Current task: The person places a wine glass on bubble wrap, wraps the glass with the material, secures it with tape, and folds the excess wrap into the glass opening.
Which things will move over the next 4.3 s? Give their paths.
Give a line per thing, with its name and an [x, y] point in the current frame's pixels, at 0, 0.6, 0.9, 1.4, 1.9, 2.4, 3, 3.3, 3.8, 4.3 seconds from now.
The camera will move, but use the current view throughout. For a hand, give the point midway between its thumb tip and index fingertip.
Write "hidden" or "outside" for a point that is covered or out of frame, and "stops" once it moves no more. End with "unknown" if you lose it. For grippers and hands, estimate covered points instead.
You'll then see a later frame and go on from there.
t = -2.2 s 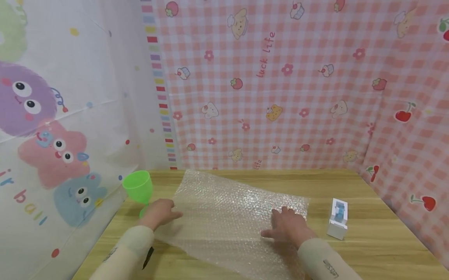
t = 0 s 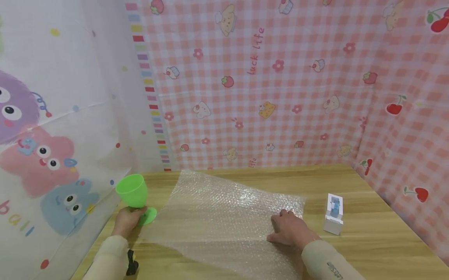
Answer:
green plastic wine glass: [135, 198] [133, 190] [143, 178] [173, 171] [213, 176] [243, 186] [254, 196] [257, 198] [261, 202] [265, 205]
clear bubble wrap sheet: [230, 224] [230, 224] [230, 224] [230, 224] [230, 224] [230, 224] [224, 233] [225, 234] [221, 224] [221, 224]
left hand: [146, 208] [146, 200] [153, 193] [178, 188] [212, 194] [236, 206] [247, 214] [250, 216] [255, 220] [258, 221]

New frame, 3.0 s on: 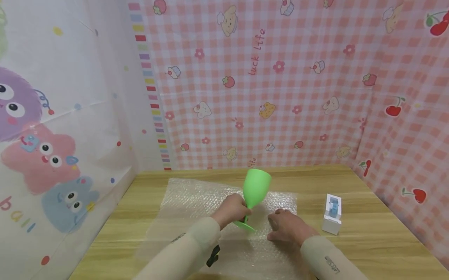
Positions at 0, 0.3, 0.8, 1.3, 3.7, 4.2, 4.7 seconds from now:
green plastic wine glass: [254, 195] [256, 197] [261, 202] [264, 204] [283, 231] stops
clear bubble wrap sheet: [223, 231] [225, 232] [221, 222] [221, 222] [221, 222] [225, 224] [226, 225]
left hand: [246, 213] [250, 215] [254, 219] [258, 220] [282, 244] stops

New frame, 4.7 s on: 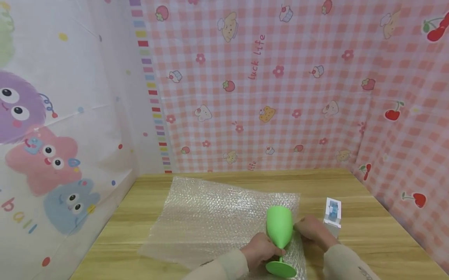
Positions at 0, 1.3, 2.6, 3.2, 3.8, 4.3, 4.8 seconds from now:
green plastic wine glass: [280, 234] [269, 232] [263, 231] [260, 232] [261, 231] [260, 232] [260, 235]
clear bubble wrap sheet: [226, 228] [218, 229] [213, 229] stops
left hand: [278, 248] [265, 238] [254, 220] [254, 216] [254, 214] [253, 215] [253, 220]
right hand: [295, 227] [278, 219] [269, 215] stops

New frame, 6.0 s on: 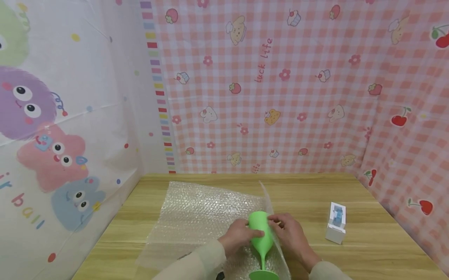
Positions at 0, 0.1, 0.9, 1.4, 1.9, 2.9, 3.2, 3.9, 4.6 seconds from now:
green plastic wine glass: [261, 239] [261, 239] [258, 239] [258, 239] [258, 239] [255, 238] stops
left hand: [258, 226] [258, 225] [254, 223] [253, 219] [259, 217] [254, 219] [253, 219] stops
right hand: [265, 217] [265, 217] [263, 219] [262, 220] [261, 219] [257, 219] stops

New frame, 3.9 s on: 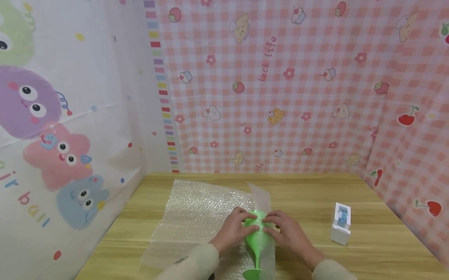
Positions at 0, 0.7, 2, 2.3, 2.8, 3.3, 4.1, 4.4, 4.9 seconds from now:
green plastic wine glass: [257, 239] [255, 238] [251, 236] [251, 237] [250, 237] [248, 236] stops
clear bubble wrap sheet: [213, 227] [212, 227] [208, 223] [208, 224] [208, 223] [206, 223] stops
left hand: [256, 219] [253, 219] [246, 218] [246, 218] [245, 218] [243, 218] [241, 219] stops
right hand: [259, 221] [258, 220] [252, 218] [251, 218] [248, 219] [247, 217] stops

